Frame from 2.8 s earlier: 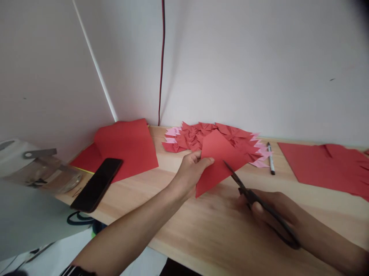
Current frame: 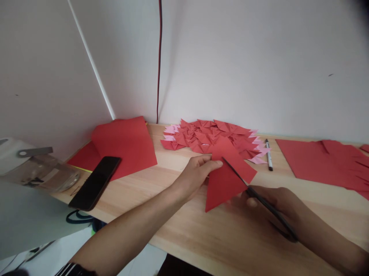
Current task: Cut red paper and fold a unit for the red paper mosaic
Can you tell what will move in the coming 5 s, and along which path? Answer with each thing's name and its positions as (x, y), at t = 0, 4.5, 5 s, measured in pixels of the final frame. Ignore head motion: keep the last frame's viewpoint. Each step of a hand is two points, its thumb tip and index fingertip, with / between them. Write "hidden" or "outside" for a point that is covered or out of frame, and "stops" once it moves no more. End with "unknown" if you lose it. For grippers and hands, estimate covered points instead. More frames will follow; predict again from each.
folded red paper triangle: (223, 182) (233, 198) (237, 208)
L-shaped red paper offcut: (239, 165) (249, 175) (249, 178)
left hand: (225, 163)/(226, 168) (230, 169)/(231, 180) (230, 173)/(231, 183)

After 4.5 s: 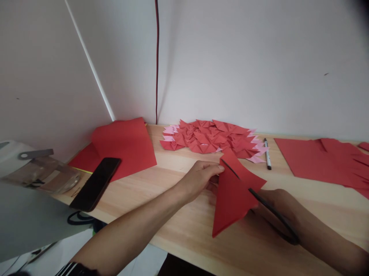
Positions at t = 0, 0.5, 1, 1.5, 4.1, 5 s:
black scissors: hidden hidden hidden (269, 182) outside outside
folded red paper triangle: (232, 198) (236, 207) (237, 208) (202, 174) (217, 180) (228, 172)
L-shaped red paper offcut: (247, 174) (248, 177) (248, 178) (230, 171) hidden outside
left hand: (228, 169)/(229, 179) (228, 173)/(230, 183) (229, 176)/(230, 186) (197, 147)/(191, 155) (210, 155)/(204, 166) (229, 173)/(226, 178)

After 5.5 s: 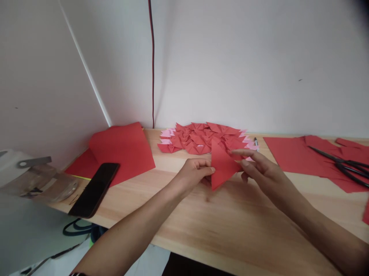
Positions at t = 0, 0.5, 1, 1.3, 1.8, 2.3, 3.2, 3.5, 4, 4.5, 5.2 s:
folded red paper triangle: (223, 165) (223, 167) (228, 160) (228, 157) (224, 161) (222, 160) (221, 161) (227, 168) (236, 176) (236, 179) (237, 182)
left hand: (219, 170)/(218, 173) (220, 170)/(221, 173) (219, 174)/(221, 163) (223, 168)/(221, 167) (224, 168)/(220, 170) (220, 165)/(213, 170) (217, 165)/(211, 170) (221, 172)/(217, 177) (227, 181)/(222, 184) stops
right hand: (240, 162)/(233, 157) (237, 172)/(231, 166) (240, 167)/(239, 168) (241, 167)/(241, 172) (236, 168)/(239, 173) (235, 167)/(239, 172) (233, 171)/(238, 176) (237, 168)/(235, 163) (239, 166)/(237, 162) (237, 168)/(231, 166) (237, 168)/(230, 168)

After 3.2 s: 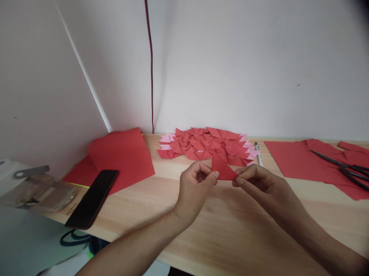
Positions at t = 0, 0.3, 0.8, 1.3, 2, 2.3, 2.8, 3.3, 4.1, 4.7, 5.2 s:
folded red paper triangle: (222, 169) (229, 176) (238, 184) (238, 187) (239, 191) (238, 192) (239, 188) (232, 184) (226, 195) (229, 190) (234, 199)
left hand: (218, 173)/(212, 178) (222, 180)/(218, 185) (228, 189)/(224, 193) (229, 190)/(225, 194) (230, 191)/(225, 194) (230, 191)/(225, 194) (235, 188)/(233, 183) (230, 181)/(231, 180) (223, 186)/(226, 187) (227, 186)/(226, 180) (232, 193)/(230, 197)
right hand: (235, 179)/(239, 184) (238, 177)/(236, 171) (240, 174)/(239, 169) (239, 176)/(232, 173) (238, 176)/(231, 175) (239, 175)/(234, 181) (244, 171)/(239, 176) (242, 171)/(238, 177) (232, 182)/(234, 191) (233, 182)/(240, 193) (232, 184)/(238, 195)

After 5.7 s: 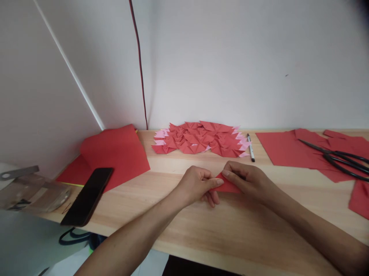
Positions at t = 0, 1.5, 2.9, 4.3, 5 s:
folded red paper triangle: (227, 184) (222, 185) (218, 182) (225, 182) (223, 185)
left hand: (226, 181)/(215, 189) (218, 172)/(218, 179) (216, 169)/(212, 175) (219, 179)/(212, 189) (213, 188)/(204, 202)

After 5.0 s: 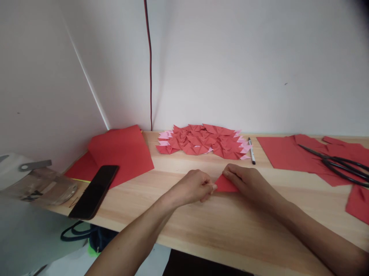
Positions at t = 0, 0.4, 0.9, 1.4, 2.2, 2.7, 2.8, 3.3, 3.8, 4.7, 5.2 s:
folded red paper triangle: (225, 185) (230, 180) (229, 186) (229, 185) (225, 180) (228, 184) (228, 184) (232, 185) (233, 185) (221, 186) (222, 183)
left hand: (216, 186)/(206, 199) (209, 181)/(207, 190) (220, 192)/(226, 184) (223, 197)/(226, 184) (223, 201)/(226, 184) (220, 199)/(226, 185) (223, 200)/(227, 185) (232, 207)/(232, 181) (228, 206)/(234, 186) stops
right hand: (225, 171)/(235, 183) (231, 166)/(240, 177) (227, 174)/(233, 182) (233, 173)/(238, 178) (227, 213)/(228, 184) (235, 218)/(235, 188) (235, 218)/(234, 188) (235, 217)/(232, 189) (251, 228)/(248, 195) (227, 208)/(225, 179) (228, 208)/(231, 179)

